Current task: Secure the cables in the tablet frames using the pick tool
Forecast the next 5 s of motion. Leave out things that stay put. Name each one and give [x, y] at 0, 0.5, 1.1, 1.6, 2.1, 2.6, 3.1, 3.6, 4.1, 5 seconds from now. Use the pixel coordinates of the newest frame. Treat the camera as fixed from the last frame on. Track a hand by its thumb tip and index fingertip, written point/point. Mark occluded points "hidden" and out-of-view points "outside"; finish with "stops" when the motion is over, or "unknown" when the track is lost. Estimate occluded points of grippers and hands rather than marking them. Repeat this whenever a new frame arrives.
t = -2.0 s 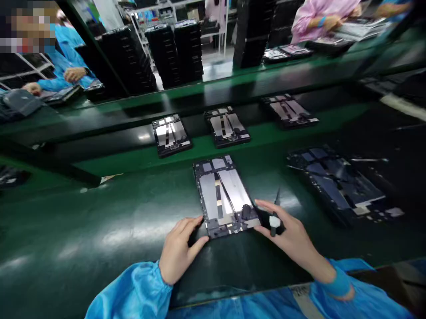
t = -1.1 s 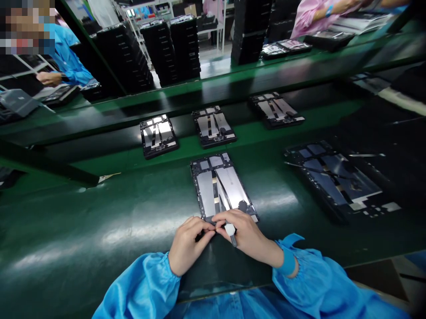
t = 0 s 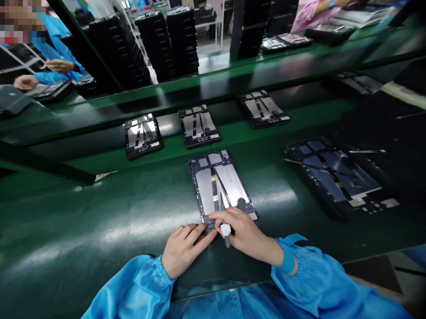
black pick tool with white tape: [226, 231] [246, 231] [254, 227] [242, 239] [252, 237] [248, 239] [246, 206] [221, 200] stops
left hand: [202, 239]/[215, 230] [204, 238]/[214, 228] [203, 237]/[214, 229] [203, 237]/[211, 232] [228, 279]/[238, 270] [229, 279]/[238, 269] [218, 263]/[228, 254] [204, 241]/[210, 234] stops
right hand: [223, 226]/[207, 219] [231, 230]/[223, 225] [239, 224]/[235, 227] [228, 237]/[219, 238] [238, 248]/[239, 251] [234, 250]/[238, 251] [229, 218]/[236, 221] [210, 213]/[215, 216] stops

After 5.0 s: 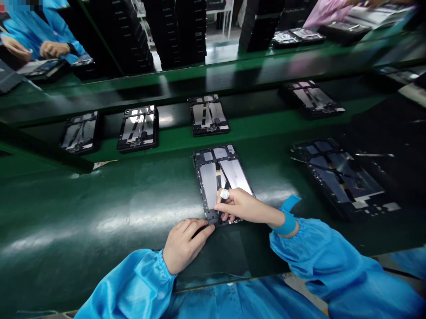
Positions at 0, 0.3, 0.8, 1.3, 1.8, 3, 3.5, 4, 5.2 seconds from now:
black pick tool with white tape: [224, 195] [230, 194] [245, 201] [244, 202] [245, 203] [250, 202] [248, 202] [251, 201] hidden
open tablet frame: [223, 184] [223, 184] [223, 184] [224, 185] [225, 185] [228, 186] [228, 183] [230, 184] [188, 106]
right hand: [213, 209]/[218, 211] [217, 205]/[222, 207] [230, 207]/[231, 214] [230, 207]/[231, 214] [230, 207]/[233, 213] [234, 206]/[236, 212] [233, 206]/[234, 213] [235, 204]/[239, 211] unknown

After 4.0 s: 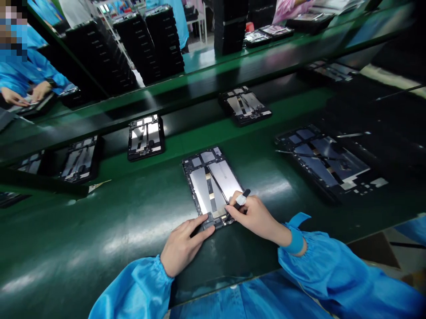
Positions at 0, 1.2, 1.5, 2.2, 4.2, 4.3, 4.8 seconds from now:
black pick tool with white tape: [240, 200] hidden hidden [229, 178] [226, 158] [229, 154] [213, 134]
open tablet frame: [213, 188] [97, 142] stops
open tablet frame: [146, 136] [146, 136] [146, 136] [81, 132] [70, 256] stops
open tablet frame: [246, 105] [246, 105] [246, 105] [246, 105] [246, 105] [246, 105] [182, 122]

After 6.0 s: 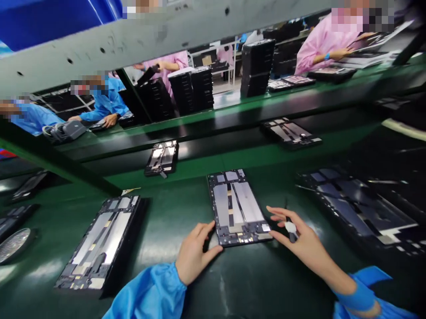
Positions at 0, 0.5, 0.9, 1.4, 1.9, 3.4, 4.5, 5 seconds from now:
black pick tool with white tape: [290, 228] [244, 242] [241, 244] [241, 242] [257, 239] [268, 244] [262, 259] [250, 214]
left hand: [221, 245]/[218, 222] [226, 239]/[226, 239] [223, 247]/[227, 241] [217, 249]/[229, 242] [220, 249]/[229, 240] [236, 291]/[241, 281] [241, 302]/[255, 297] [226, 263]/[233, 256]
right hand: [269, 230]/[267, 211] [233, 236]/[224, 232] [247, 243]/[223, 231] [240, 238]/[224, 229] [245, 237]/[236, 232] [244, 246]/[243, 246] [249, 270]/[252, 272] [235, 225]/[244, 227]

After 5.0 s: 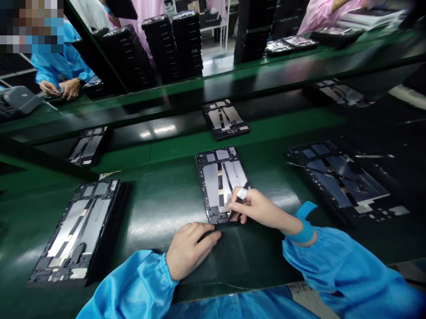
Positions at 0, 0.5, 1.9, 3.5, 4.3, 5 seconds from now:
black pick tool with white tape: [241, 195] [227, 192] [246, 198] [275, 196] [244, 183] [256, 182]
open tablet frame: [225, 184] [224, 183] [224, 184] [235, 173] [208, 120] [208, 120]
open tablet frame: [225, 119] [225, 119] [225, 119] [225, 119] [172, 125] [213, 188]
left hand: [214, 243]/[221, 236] [208, 230]/[213, 225] [206, 229]/[217, 223] [229, 211]/[234, 201] [159, 129]/[153, 127] [182, 189]/[180, 185]
right hand: [225, 208]/[234, 208] [211, 205]/[220, 206] [232, 204]/[235, 209] [252, 193]/[253, 195] [230, 183]/[228, 187] [249, 176]/[241, 171]

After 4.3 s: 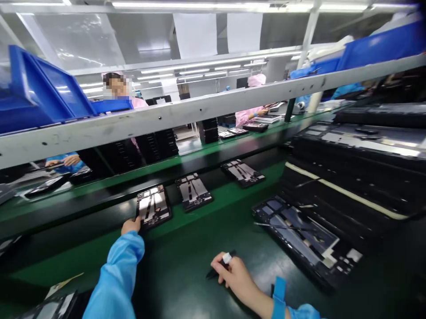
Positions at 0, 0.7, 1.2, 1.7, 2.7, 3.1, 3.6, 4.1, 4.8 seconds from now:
black pick tool with white tape: [225, 260] [235, 256] [247, 295] outside outside outside outside outside outside
open tablet frame: [153, 206] [186, 278] [195, 294] [188, 289] [188, 280] [188, 281] stops
left hand: [142, 210]/[136, 209] [160, 286]/[159, 279] outside/[183, 304] outside outside outside outside outside outside
right hand: [211, 263]/[212, 269] [225, 251]/[220, 244] outside/[229, 272] outside outside outside outside outside outside

